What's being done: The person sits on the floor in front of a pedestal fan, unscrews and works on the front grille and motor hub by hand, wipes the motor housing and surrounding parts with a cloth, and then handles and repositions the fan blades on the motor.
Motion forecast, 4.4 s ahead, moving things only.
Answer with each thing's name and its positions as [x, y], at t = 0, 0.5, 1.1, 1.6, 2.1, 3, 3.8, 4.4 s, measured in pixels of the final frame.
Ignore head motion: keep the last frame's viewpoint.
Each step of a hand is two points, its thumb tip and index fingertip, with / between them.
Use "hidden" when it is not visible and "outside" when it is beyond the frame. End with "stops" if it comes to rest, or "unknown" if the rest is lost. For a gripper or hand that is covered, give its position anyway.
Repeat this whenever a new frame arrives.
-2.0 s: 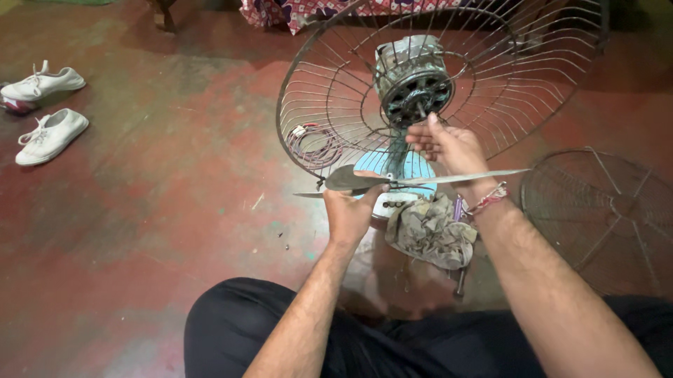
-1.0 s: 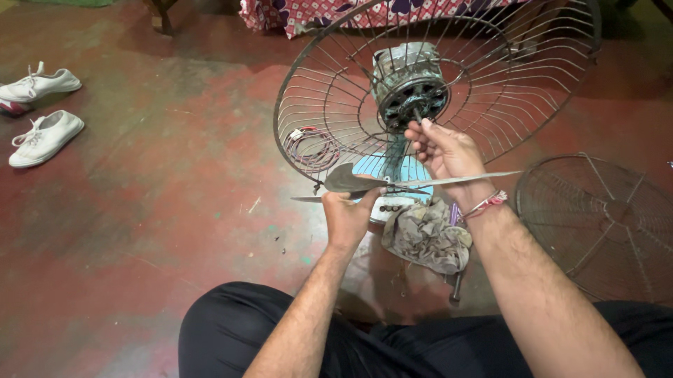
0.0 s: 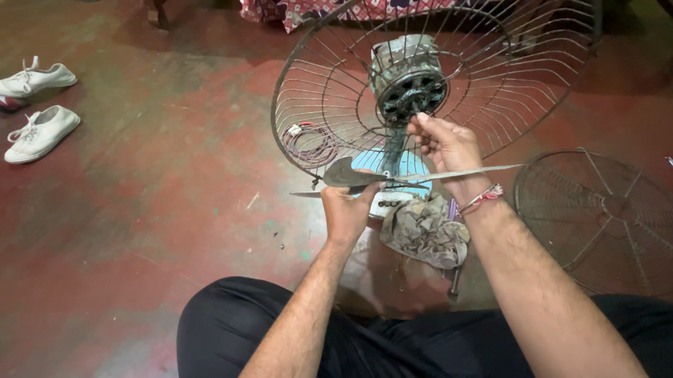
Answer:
grey metal fan blade assembly: [385, 180] [384, 180] [397, 189] [419, 192] [423, 190] [403, 197] [401, 186] [410, 172]
left hand: [379, 183]/[375, 176] [378, 181]/[376, 175] [388, 192]/[387, 183] [402, 199]/[406, 191] [418, 218]/[421, 218] [397, 201]/[390, 178] [392, 191]/[392, 182] [397, 177]/[399, 170]
right hand: [424, 118]/[416, 121] [427, 125]/[416, 125] [403, 199]/[404, 188] [425, 193]/[416, 183] [426, 195]/[418, 182] [420, 204]/[409, 192] [401, 197]/[406, 206] [416, 174]/[419, 174]

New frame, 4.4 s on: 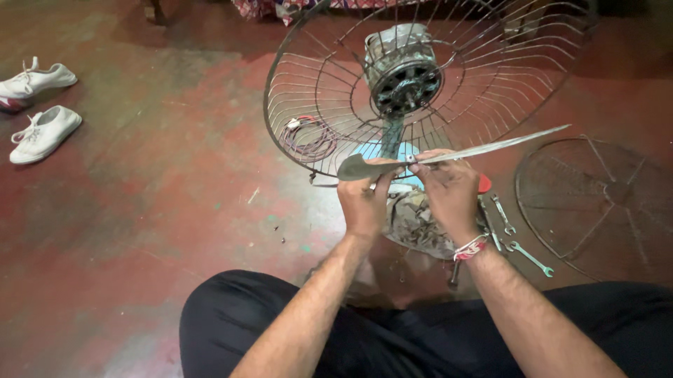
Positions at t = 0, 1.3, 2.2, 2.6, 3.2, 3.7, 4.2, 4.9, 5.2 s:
grey metal fan blade assembly: [409, 164] [401, 121] [401, 118] [399, 117] [400, 114] [404, 111] stops
left hand: [396, 169]/[398, 162] [399, 129]/[389, 124] [398, 122]/[364, 102] [397, 120]/[375, 111] [397, 116]/[376, 105] [401, 115]/[364, 101] [393, 127]/[363, 103] [382, 171]/[375, 159] [377, 133]/[380, 105]
right hand: [415, 165]/[418, 166] [409, 124]/[413, 124] [406, 119]/[464, 89] [406, 121]/[455, 86] [407, 117]/[451, 83] [408, 117]/[458, 79] [415, 129]/[465, 75] [431, 184]/[444, 169] [414, 156]/[422, 136]

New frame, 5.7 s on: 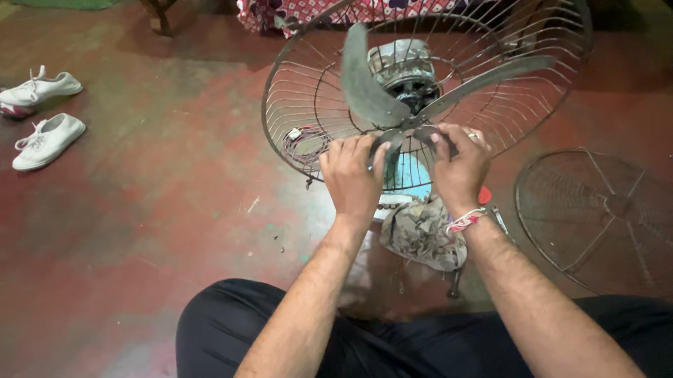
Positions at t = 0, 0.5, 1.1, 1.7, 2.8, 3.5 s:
hammer with dark metal handle: [456, 278] [456, 278] [456, 278] [456, 278] [432, 176] [443, 154]
left hand: [386, 148]/[376, 138] [380, 141]/[371, 134] [418, 233]/[409, 220] [384, 235]/[383, 239] [388, 147]/[370, 127] [388, 131]/[382, 127]
right hand: [436, 138]/[440, 129] [435, 137]/[440, 129] [434, 242]/[445, 225] [449, 229]/[470, 234] [428, 173]/[426, 173] [429, 150]/[431, 145]

